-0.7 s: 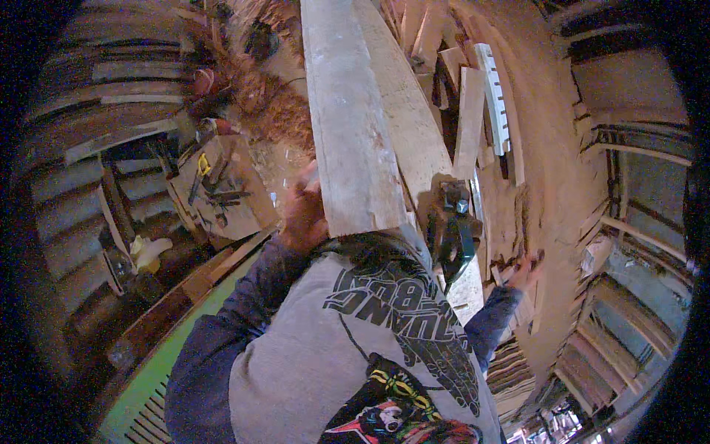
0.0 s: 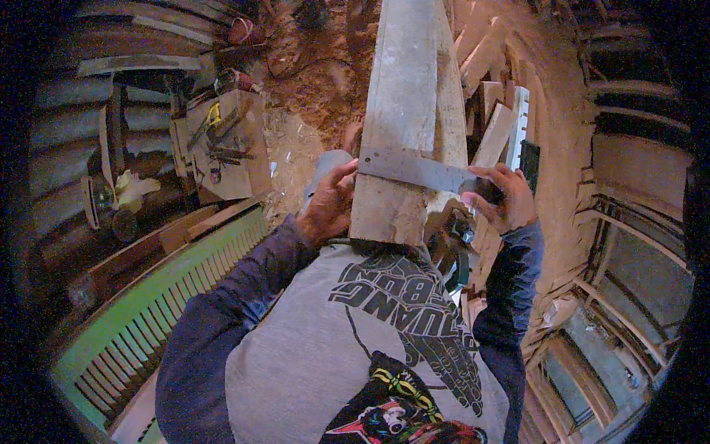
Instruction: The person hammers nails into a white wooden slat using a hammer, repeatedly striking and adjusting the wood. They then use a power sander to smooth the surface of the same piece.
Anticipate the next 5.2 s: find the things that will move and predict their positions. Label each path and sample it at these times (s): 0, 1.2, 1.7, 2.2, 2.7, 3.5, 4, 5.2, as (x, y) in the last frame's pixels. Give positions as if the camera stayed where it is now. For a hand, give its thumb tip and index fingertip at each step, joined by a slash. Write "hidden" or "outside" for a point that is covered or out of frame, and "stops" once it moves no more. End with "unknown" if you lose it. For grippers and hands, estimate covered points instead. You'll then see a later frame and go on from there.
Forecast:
long pale wooden plank: (401, 117) (419, 121) (494, 116) (583, 79) (593, 71) (525, 92) (457, 69) (452, 82)
metal try square: (444, 178) (486, 159) (460, 363) hidden hidden (445, 366) stops
left hand: (354, 163)/(384, 169) (350, 161)/(380, 165) (391, 119)/(420, 119) (455, 33)/(490, 27) outside/(531, 27) (431, 75)/(449, 84) (438, 152)/(425, 122) (419, 170)/(427, 129)
right hand: (467, 199)/(475, 169) (493, 192)/(505, 174) (457, 279)/(463, 276) (454, 246)/(459, 244) (464, 253)/(466, 253) (461, 256)/(463, 257) (455, 266)/(453, 262) (451, 260)/(458, 264)

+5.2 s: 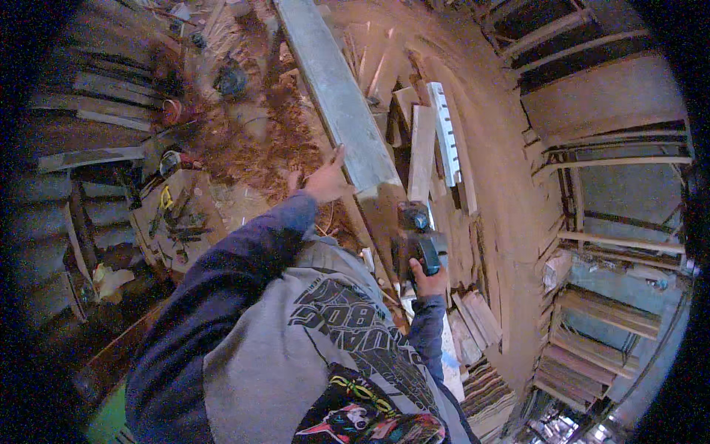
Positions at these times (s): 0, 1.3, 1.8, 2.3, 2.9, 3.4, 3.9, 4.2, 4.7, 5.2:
long pale wooden plank: (337, 98) (312, 80) stops
dark teal electric planer: (420, 239) (367, 102) (412, 199) (403, 183) (338, 61) (396, 193) (356, 90) (340, 69) (373, 193) (324, 62)
pale power cord: (340, 225) (340, 225) (340, 225) (340, 225) (331, 215) (346, 249) (336, 222) (330, 207) (346, 259) (331, 193)
left hand: (352, 192)/(348, 152) (359, 82)/(336, 76) (404, 179)/(390, 164) (382, 155)/(384, 142) (355, 233)/(360, 225) (306, 232)/(299, 230) (300, 227)/(295, 226) (300, 229)/(296, 227) (303, 236)/(298, 231) (298, 223)/(297, 213)
right hand: (414, 261)/(423, 263) (377, 111)/(384, 105) (427, 223)/(430, 213) (424, 201)/(424, 199) (350, 53)/(359, 49) (422, 215)/(424, 207) (375, 93)/(381, 91) (355, 69)/(362, 65) (399, 220)/(400, 212) (342, 60)/(355, 55)

